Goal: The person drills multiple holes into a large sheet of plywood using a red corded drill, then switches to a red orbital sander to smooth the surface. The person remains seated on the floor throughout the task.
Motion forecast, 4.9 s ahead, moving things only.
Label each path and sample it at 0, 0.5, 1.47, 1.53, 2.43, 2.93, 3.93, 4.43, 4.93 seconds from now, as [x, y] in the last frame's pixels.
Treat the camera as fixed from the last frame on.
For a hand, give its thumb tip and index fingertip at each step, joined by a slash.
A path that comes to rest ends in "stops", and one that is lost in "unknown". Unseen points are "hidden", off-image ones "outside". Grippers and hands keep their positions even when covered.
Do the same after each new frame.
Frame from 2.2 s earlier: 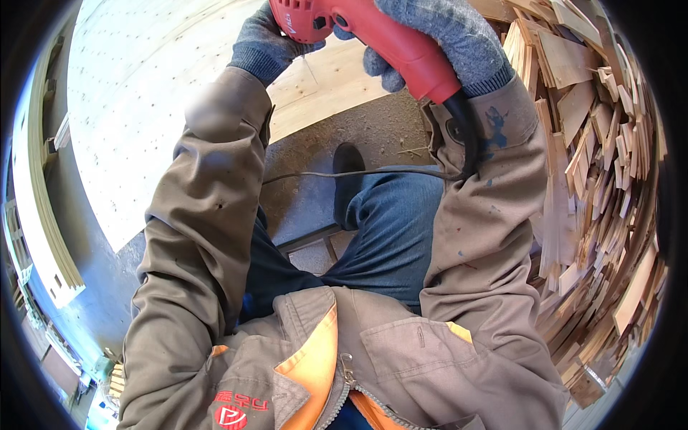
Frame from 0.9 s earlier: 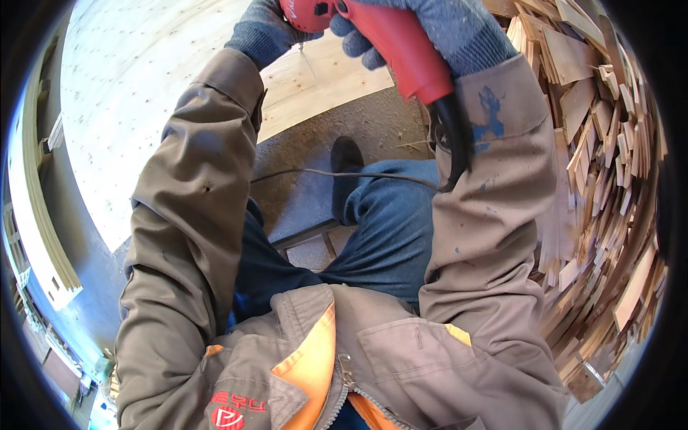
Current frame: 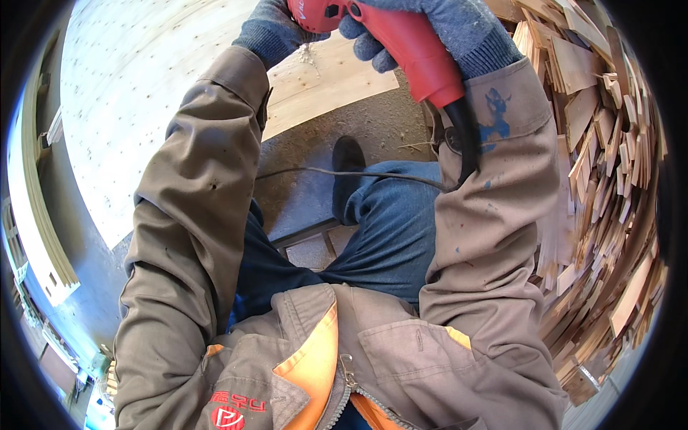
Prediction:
red corded drill: [378, 15] [389, 14] [382, 18] [384, 20] [378, 19] [377, 18] [372, 22] [378, 20] [364, 16]
left hand: [308, 31]/[307, 8] outside [320, 24]/outside [315, 22]/outside [312, 27]/[311, 4] [313, 23]/[313, 2] [309, 28]/[309, 5] [290, 4]/outside outside

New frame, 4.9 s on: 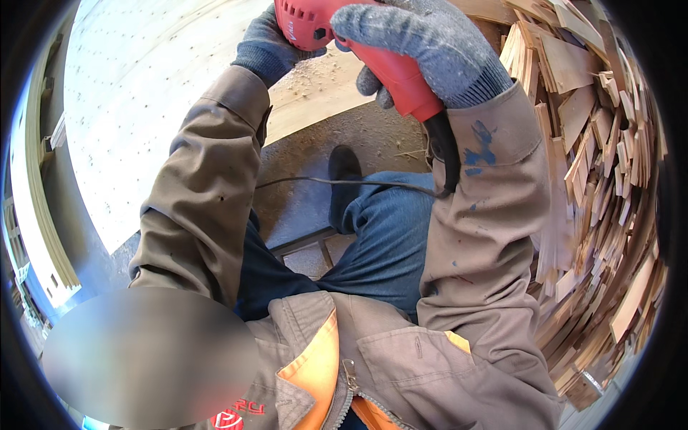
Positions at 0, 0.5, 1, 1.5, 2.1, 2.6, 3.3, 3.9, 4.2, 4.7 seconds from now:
red corded drill: [350, 26] [370, 24] [370, 30] [306, 64] [275, 80] [273, 77] [275, 77] [273, 78] stops
left hand: [272, 10]/[293, 6] [282, 2]/outside [259, 7]/[287, 2] [271, 100]/[264, 40] [252, 101]/[249, 56] [248, 89]/[249, 52] [246, 77]/[251, 54] [254, 88]/[252, 56] [256, 101]/[252, 57] [253, 92]/[253, 60]
right hand: outside/[330, 9] outside/[352, 5] outside/[335, 26] [273, 99]/[283, 73] [205, 141]/[250, 96] [205, 137]/[250, 91] [211, 130]/[250, 92] [210, 132]/[247, 96] [214, 128]/[250, 98] [211, 133]/[243, 102]

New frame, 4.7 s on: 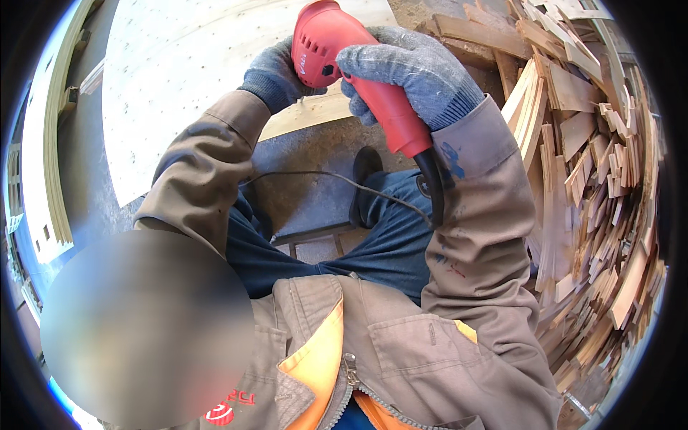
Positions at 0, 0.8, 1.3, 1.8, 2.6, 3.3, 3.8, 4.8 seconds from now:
red corded drill: [353, 59] [337, 65] [334, 64] [332, 66] [331, 66] [331, 67] [332, 67] [319, 89]
left hand: [321, 70]/[322, 45] [304, 77]/[310, 45] [302, 72]/[309, 48] [288, 58]/[305, 46] [286, 55]/[303, 46] [294, 64]/[306, 49] [298, 65]/[308, 50] [304, 106]/[307, 83]
right hand: [338, 62]/[344, 60] [317, 80]/[325, 61] [313, 79]/[321, 60] [311, 83]/[318, 61] [308, 83]/[314, 59] [306, 81]/[311, 61] [308, 83]/[316, 59] [297, 116]/[314, 79]

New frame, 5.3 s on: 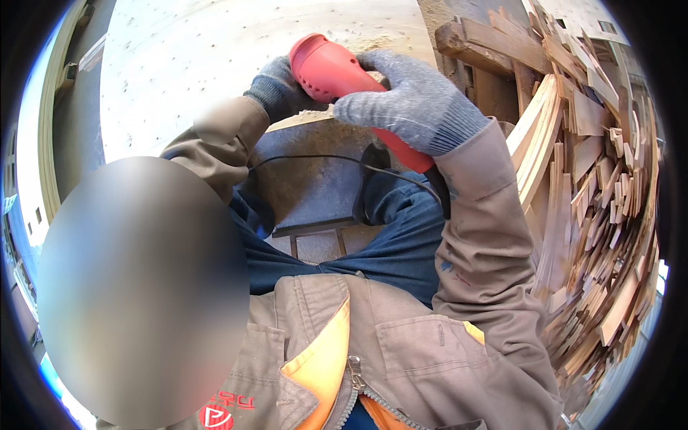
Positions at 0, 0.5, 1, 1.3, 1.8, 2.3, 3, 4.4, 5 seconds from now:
red corded drill: [350, 84] [410, 59] [453, 62] [478, 69] [491, 77] [488, 76] [487, 75] [484, 82] [480, 74]
left hand: [324, 101]/[327, 71] [335, 78]/[343, 36] [368, 74]/[371, 30] [399, 77]/[398, 32] [419, 81]/[418, 42] [419, 81]/[417, 50] [420, 80]/[416, 47] [418, 75]/[417, 49] [411, 79]/[413, 47]
right hand: [337, 114]/[352, 73] [447, 78]/[395, 33] [520, 104]/[466, 54] [534, 106]/[489, 61] [537, 94]/[495, 58] [533, 87]/[491, 57] [535, 89]/[491, 61] [532, 98]/[488, 68] [524, 92]/[486, 78]

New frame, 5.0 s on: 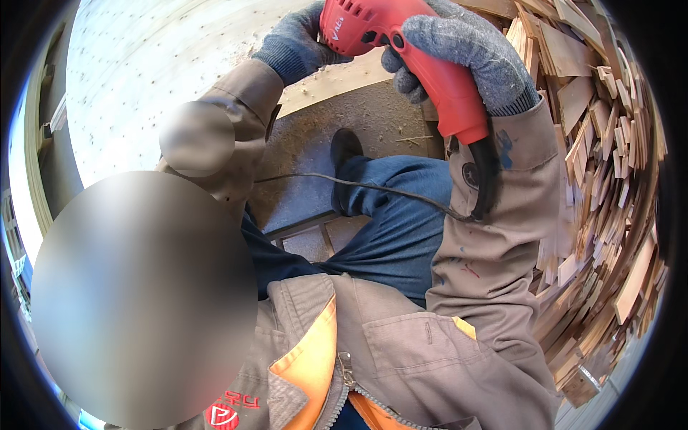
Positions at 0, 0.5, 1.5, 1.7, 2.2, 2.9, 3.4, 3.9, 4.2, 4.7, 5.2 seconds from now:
red corded drill: [406, 28] [407, 25] [388, 33] [391, 33] [390, 34] [392, 34] [390, 34] [390, 35] [390, 37] [365, 47] [366, 53]
left hand: [344, 56]/[339, 22] [346, 52]/[341, 23] [335, 53]/[336, 25] [342, 54]/[345, 23] [342, 52]/[343, 23] [348, 64]/[346, 29] [348, 63]/[346, 26] [347, 63]/[345, 29] [349, 64]/[347, 30] [339, 77]/[339, 46] [338, 77]/[335, 45]
right hand: [426, 26]/[386, 29] [514, 107]/[501, 141] [401, 6]/[370, 20] [390, 32]/[364, 21] [379, 36]/[366, 27] [381, 34]/[366, 22] [380, 37]/[362, 22] [380, 37]/[365, 25] [397, 37]/[365, 21] [364, 62]/[360, 31] [359, 72]/[362, 29]

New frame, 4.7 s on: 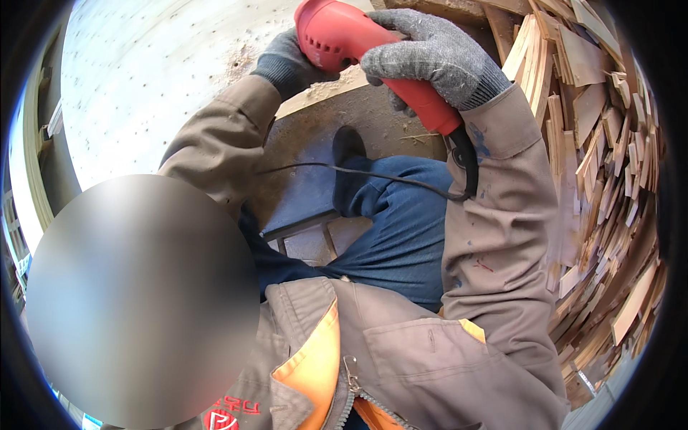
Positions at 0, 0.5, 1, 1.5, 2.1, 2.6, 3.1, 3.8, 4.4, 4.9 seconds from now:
red corded drill: [368, 46] [369, 52] [427, 25] [397, 15] [352, 14] [316, 10] [242, 32] [177, 33] [143, 93] [115, 96]
left hand: [340, 76]/[341, 42] [340, 77]/[336, 41] [331, 45]/[341, 27] [313, 54]/[323, 14] [287, 58]/[288, 11] [242, 56]/[224, 8] [204, 76]/[186, 26] [137, 62]/[155, 45] [80, 84]/[118, 51] [58, 103]/[74, 82]
right hand: [364, 69]/[361, 30] [359, 81]/[364, 27] [510, 47]/[412, 12] outside outside [354, 11]/[298, 16] [251, 124]/[251, 80] [169, 134]/[177, 65] [179, 147]/[160, 75] [221, 97]/[233, 20]

